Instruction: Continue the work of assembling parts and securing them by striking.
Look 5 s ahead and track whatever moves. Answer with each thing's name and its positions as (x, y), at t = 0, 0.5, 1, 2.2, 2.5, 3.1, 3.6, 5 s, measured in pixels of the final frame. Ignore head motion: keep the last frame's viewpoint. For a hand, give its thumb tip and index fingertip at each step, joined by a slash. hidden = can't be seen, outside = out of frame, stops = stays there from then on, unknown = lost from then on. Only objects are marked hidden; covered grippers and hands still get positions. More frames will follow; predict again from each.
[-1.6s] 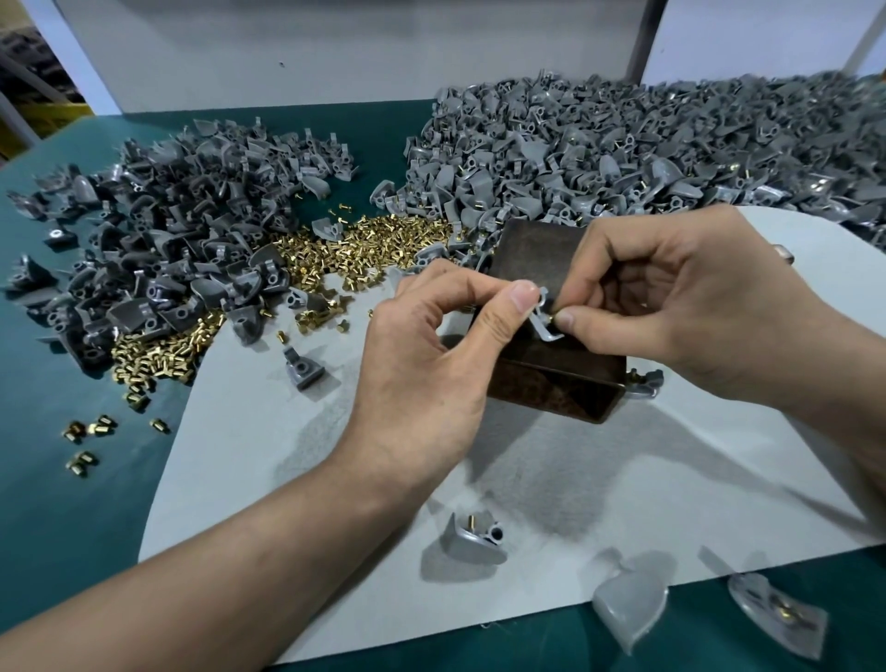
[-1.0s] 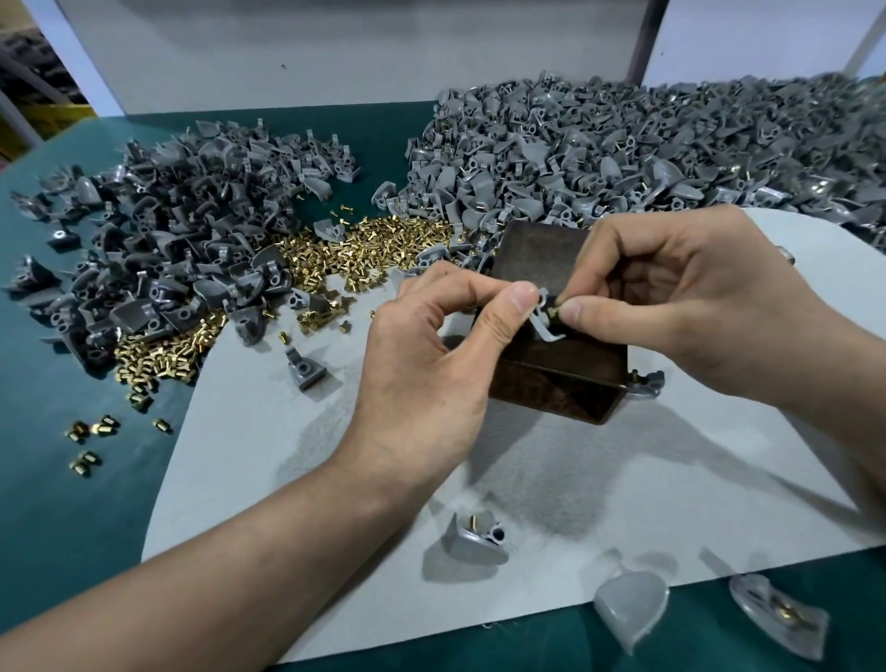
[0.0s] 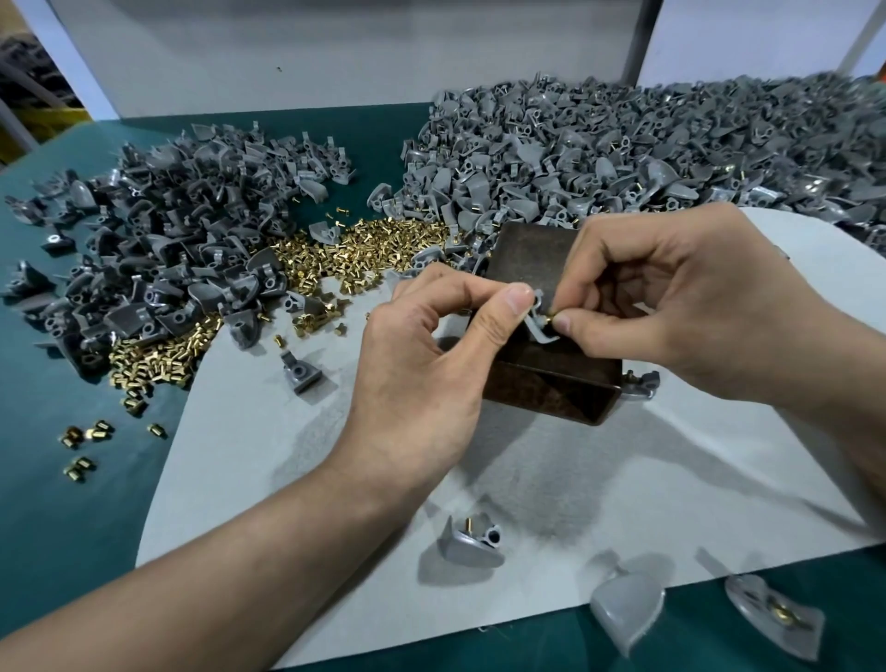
grey plastic part: (536, 320) (539, 323) (540, 323) (544, 325) (546, 325) (551, 338) (541, 327) (525, 327)
small brass pin: (548, 319) (550, 322) (549, 323) (547, 321) (571, 311) (559, 299) (549, 288) (531, 315)
left hand: (543, 287)/(549, 309) (544, 290)/(550, 316) (546, 288)/(551, 317) (552, 296)/(558, 309) (552, 295)/(557, 308) (542, 314)/(538, 286) (561, 305)/(547, 274) (534, 292)/(525, 301)
right hand: (548, 335)/(564, 333) (547, 328)/(565, 335) (546, 332)/(567, 331) (568, 313)/(567, 304) (554, 311)/(555, 295) (540, 281)/(555, 293) (542, 297)/(551, 292) (521, 316)/(534, 325)

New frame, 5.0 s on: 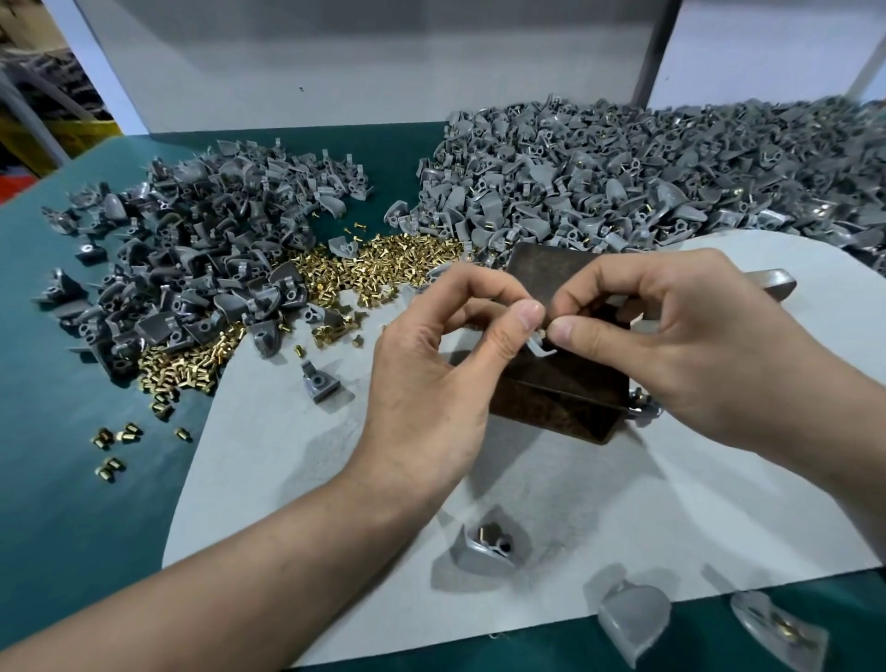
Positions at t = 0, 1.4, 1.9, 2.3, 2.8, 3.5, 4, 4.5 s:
grey plastic part: (537, 344) (542, 348) (546, 351) (544, 353) (546, 349) (547, 353) stops
small brass pin: (543, 333) (547, 339) (548, 340) (550, 343) hidden hidden hidden (557, 343)
left hand: (547, 310)/(538, 319) (560, 313)/(551, 329) (564, 312)/(555, 332) (565, 316)/(556, 335) (564, 314)/(553, 333) (568, 319)/(564, 332) stops
right hand: (534, 333)/(546, 342) (538, 338)/(544, 345) (560, 351)/(538, 340) (556, 355)/(555, 350) (537, 349)/(561, 352) (550, 354)/(560, 352) (539, 357)/(557, 353) (548, 350)/(558, 352)

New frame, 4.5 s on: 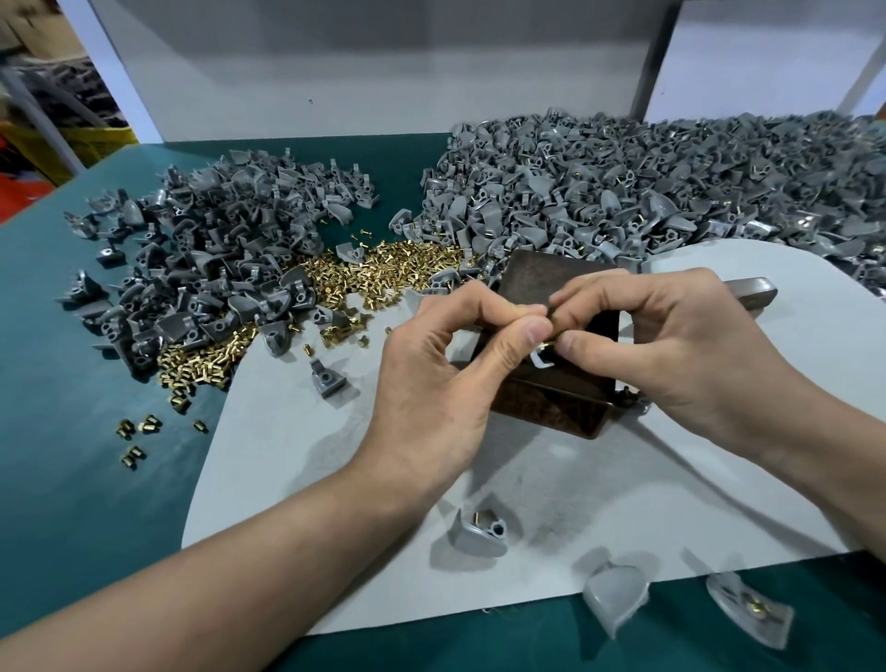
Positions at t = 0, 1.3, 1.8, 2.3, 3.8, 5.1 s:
grey plastic part: (539, 356) (530, 350) (531, 352) (532, 354) (546, 363) (561, 345)
small brass pin: (548, 344) (539, 345) (539, 346) hidden hidden (570, 338)
left hand: (556, 325)/(552, 334) (540, 319)/(558, 314) (541, 320)/(555, 315) (540, 325)/(553, 316) (555, 336)/(563, 327) (554, 335)/(554, 335)
right hand: (541, 350)/(548, 351) (539, 357)/(545, 355) (537, 353)/(547, 356) (534, 361)/(551, 361) (544, 362)/(564, 359) (567, 342)/(572, 344)

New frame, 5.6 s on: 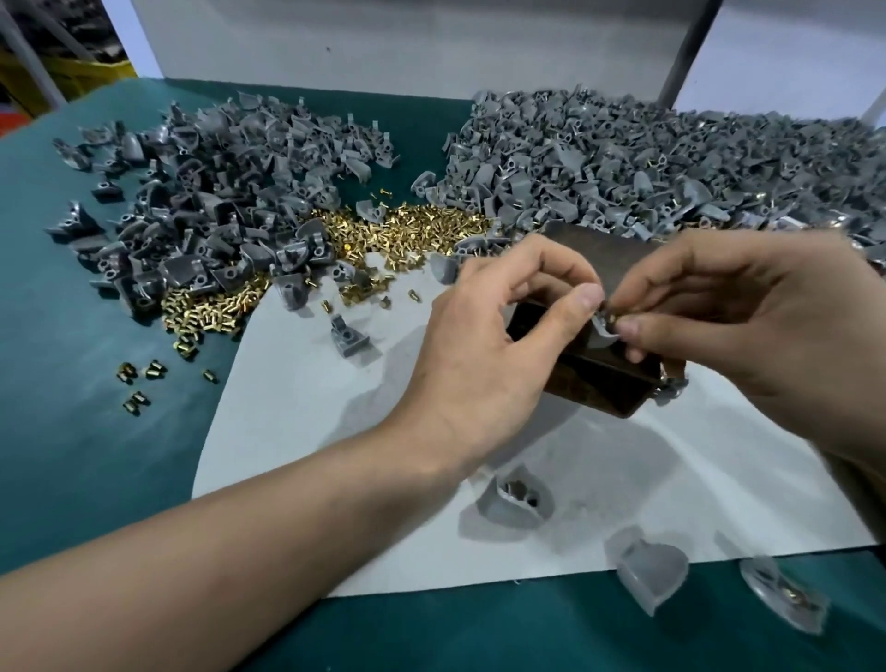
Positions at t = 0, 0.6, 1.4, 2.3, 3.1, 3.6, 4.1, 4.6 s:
grey plastic part: (602, 326) (616, 323) (617, 314) (616, 314) (622, 322) (626, 327) (633, 337) (635, 321)
small brass pin: (612, 321) (620, 317) (630, 310) (632, 316) (631, 327) (630, 333) (641, 342) (650, 324)
left hand: (603, 291)/(609, 290) (626, 315)/(634, 289) (633, 349)/(635, 297) (622, 345)/(633, 288) (626, 351)/(635, 298) (635, 363)/(642, 307) (641, 367)/(654, 319) (652, 348)/(648, 276)
right hand: (613, 335)/(612, 314) (624, 334)/(613, 317) (617, 316)/(624, 323) (643, 326)/(627, 327) (625, 335)/(638, 331) (625, 336)/(643, 330) (646, 358)/(640, 346) (642, 343)/(656, 325)

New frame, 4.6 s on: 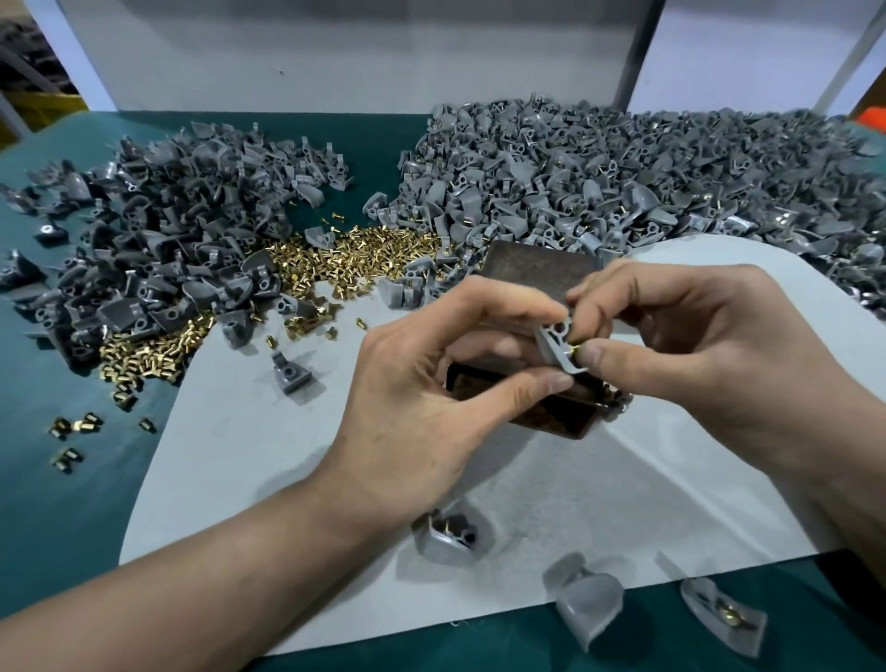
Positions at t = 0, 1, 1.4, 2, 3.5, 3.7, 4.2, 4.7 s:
grey plastic part: (556, 348) (554, 335) (554, 345) (550, 350) (552, 346) (552, 346) (553, 343) (724, 281)
small brass pin: (570, 351) (554, 332) (554, 342) (551, 345) (552, 342) (551, 340) (551, 339) (713, 252)
wooden-handled hammer: hidden (783, 431) (880, 430) outside (788, 310) (805, 285) (744, 312) (795, 430)
left hand: (574, 375)/(565, 302) (543, 358)/(547, 296) (536, 351)/(545, 329) (533, 352)/(536, 348) (528, 352)/(532, 361) (531, 351)/(536, 364) (536, 354)/(545, 360) (705, 301)/(704, 301)
right hand: (566, 370)/(574, 353) (674, 387)/(767, 393) (755, 347)/(768, 363) (736, 318)/(742, 318) (691, 321)/(608, 215) (695, 305)/(625, 132) (650, 296)/(586, 167) (704, 318)/(704, 339)

